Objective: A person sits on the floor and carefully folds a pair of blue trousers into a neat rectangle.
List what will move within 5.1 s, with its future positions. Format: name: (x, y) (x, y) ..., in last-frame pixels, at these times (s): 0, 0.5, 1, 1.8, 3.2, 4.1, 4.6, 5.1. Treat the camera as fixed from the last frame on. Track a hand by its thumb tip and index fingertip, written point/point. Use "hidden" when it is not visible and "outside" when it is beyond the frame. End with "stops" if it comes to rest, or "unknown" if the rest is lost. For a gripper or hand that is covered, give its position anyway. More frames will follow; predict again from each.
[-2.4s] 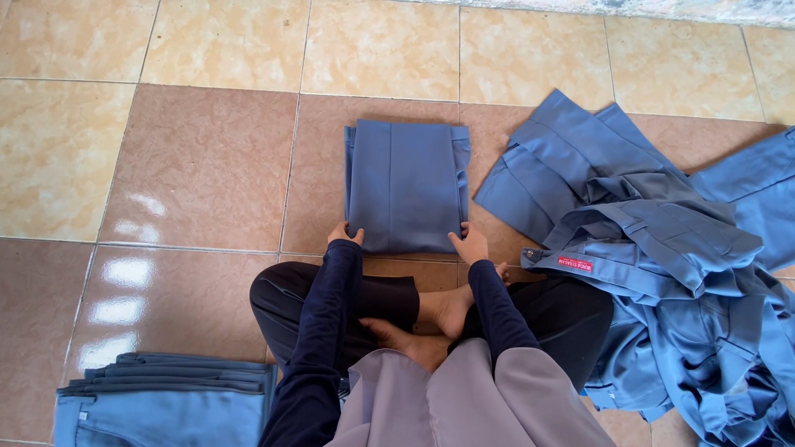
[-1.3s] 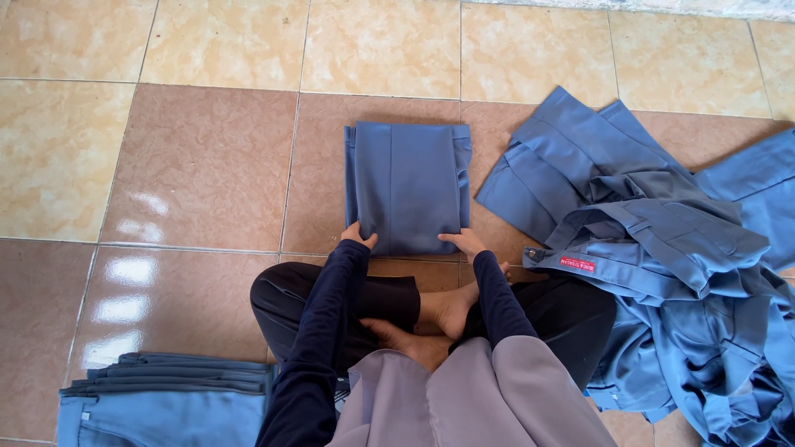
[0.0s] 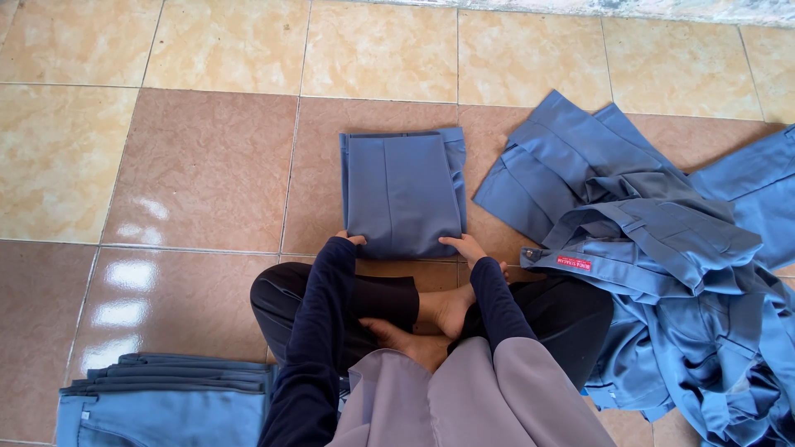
folded blue trousers: (402, 194) (402, 194) (404, 195) (407, 195) (415, 183) (412, 199) (423, 195) (422, 199)
left hand: (367, 243)/(355, 234) (367, 235)/(352, 233) (372, 237)/(352, 232) (409, 273)/(408, 218) (371, 229)/(359, 222) (356, 183)/(347, 189) (357, 195)/(350, 199) (402, 248)/(378, 251)
right hand: (434, 238)/(446, 235) (435, 239)/(451, 235) (440, 232)/(453, 236) (444, 225)/(457, 216) (463, 227)/(476, 215) (384, 265)/(385, 261) (424, 261)/(424, 257) (473, 231)/(489, 214)

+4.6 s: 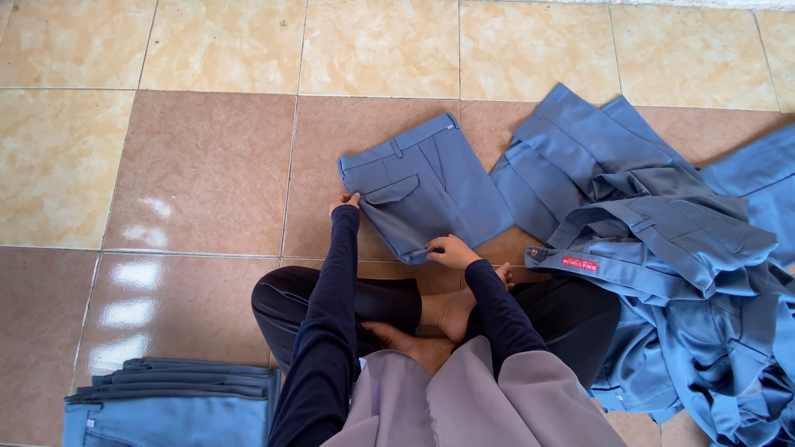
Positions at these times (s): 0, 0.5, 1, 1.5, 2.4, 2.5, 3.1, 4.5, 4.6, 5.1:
folded blue trousers: (425, 189) (424, 193) (411, 190) (408, 192) (409, 189) (407, 189) (410, 190) (412, 208) (411, 206) (367, 202)
left hand: (359, 191)/(352, 194) (404, 243)/(380, 246) (360, 226)/(350, 224) (359, 218)/(348, 220) (368, 225)/(354, 224) (363, 221)/(350, 219) (358, 218)/(345, 220) (366, 200)/(361, 209) (365, 198)/(361, 209) (306, 211)/(310, 230)
right hand: (427, 255)/(427, 251) (476, 225)/(492, 207) (445, 249)/(460, 235) (464, 222)/(471, 223) (460, 219)/(469, 216) (453, 227)/(464, 221) (458, 220)/(472, 217) (453, 205)/(468, 213) (454, 201)/(469, 205) (418, 191)/(438, 191)

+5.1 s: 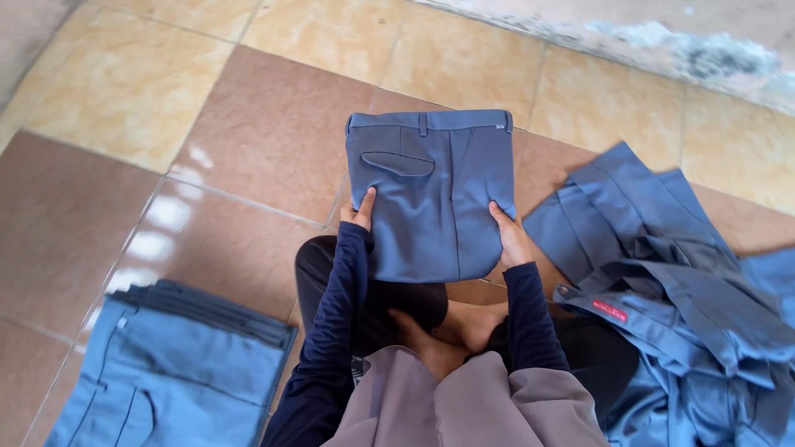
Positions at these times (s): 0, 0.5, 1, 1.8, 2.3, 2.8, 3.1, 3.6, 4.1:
folded blue trousers: (432, 195) (300, 214) (170, 321) (203, 364) (205, 361) (210, 357) (190, 372) (183, 360) (183, 360)
left hand: (373, 188)/(371, 207) (199, 267)/(216, 284) outside outside (179, 440)/outside (180, 439)/outside (141, 429)/outside (161, 401)/(121, 422) (168, 385)/(126, 399)
right hand: (487, 197)/(502, 203) (332, 211)/(348, 189) (171, 322)/(184, 303) (229, 349)/(230, 345) (220, 350)/(229, 323) (228, 337)/(230, 323) (187, 371)/(175, 336) (181, 393)/(158, 365) (182, 383)/(160, 362)

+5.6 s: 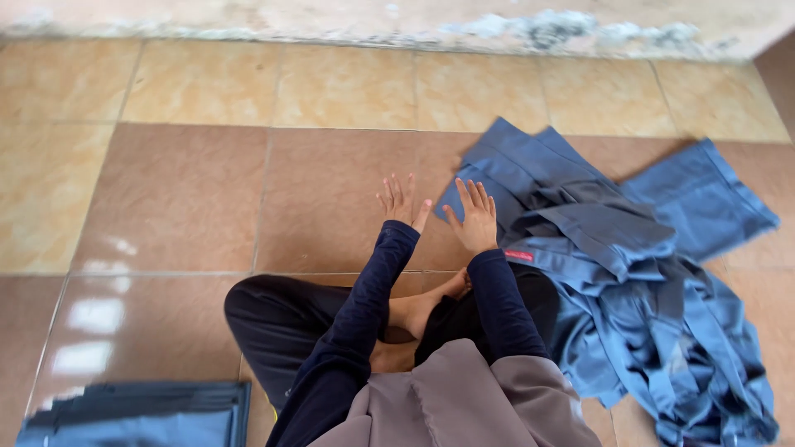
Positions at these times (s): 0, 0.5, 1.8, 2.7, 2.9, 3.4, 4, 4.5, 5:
crumpled blue trousers with red label: (590, 230) (590, 230) (611, 243) (591, 254) (586, 252) (584, 273) (519, 224) (413, 207) (391, 195)
left hand: (430, 202)/(411, 174) (552, 242)/(549, 210) (584, 252)/(590, 234) (576, 295)/(585, 236) (550, 284)/(570, 260) (566, 312)/(588, 294) (514, 227)/(513, 209) (366, 180)/(359, 177) (344, 213)/(312, 212)
right hand: (444, 207)/(458, 178) (554, 245)/(580, 225) (633, 281)/(614, 276) (655, 276)/(649, 279) (728, 316)/(722, 318) (604, 259)/(613, 263) (534, 231)/(544, 234) (437, 199)/(428, 185) (396, 245)/(411, 218)

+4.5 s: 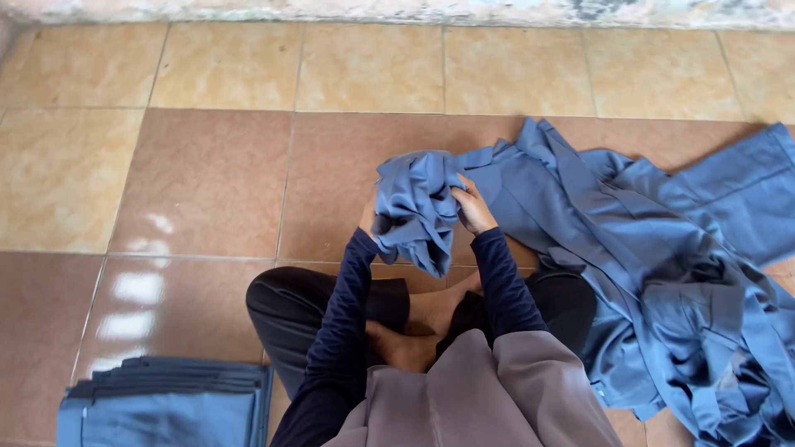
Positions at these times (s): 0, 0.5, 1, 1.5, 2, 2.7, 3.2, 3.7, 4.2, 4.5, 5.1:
crumpled blue trousers with red label: (425, 202) (404, 186) (404, 185) (400, 185) (393, 193) (398, 181) (406, 183) (433, 179) (421, 193) (415, 200) (416, 203)
left hand: (373, 176)/(367, 171) (354, 206)/(324, 205) (375, 194)/(363, 201) (380, 178)/(354, 170) (375, 227)/(350, 232) (389, 201)/(382, 200) (387, 220)/(384, 195) (308, 199)/(315, 197) (349, 204)/(328, 210) (353, 210)/(327, 214) (373, 220)/(353, 225)
right hand: (450, 195)/(440, 179) (408, 239)/(424, 211) (407, 238)/(424, 211) (425, 208)/(428, 216) (420, 234)/(427, 213) (403, 234)/(414, 190) (438, 182)/(435, 184) (522, 157)/(523, 163) (489, 166)/(485, 170) (473, 167)/(472, 165) (446, 189)/(460, 173)

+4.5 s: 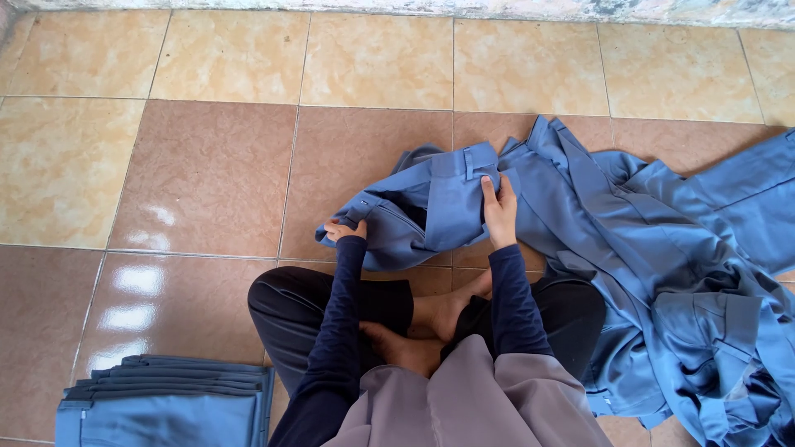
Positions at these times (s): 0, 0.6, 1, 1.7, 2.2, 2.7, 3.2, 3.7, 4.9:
crumpled blue trousers with red label: (425, 206) (426, 209) (425, 208) (430, 190) (417, 189) (399, 197) (394, 197) (391, 197) (417, 199)
left hand: (361, 214)/(334, 217) (381, 224)/(360, 228) (369, 227)/(359, 224) (389, 193)/(366, 160) (382, 187)/(354, 178) (359, 179)/(329, 177) (360, 188)/(327, 182) (350, 189)/(315, 184) (367, 197)/(362, 184)
right hand: (487, 177)/(486, 174) (457, 197)/(473, 181) (471, 194)/(477, 181) (404, 209)/(392, 178) (423, 210)/(427, 185) (444, 217)/(444, 219) (443, 227)/(443, 212) (431, 232)/(430, 219) (464, 207)/(472, 207)

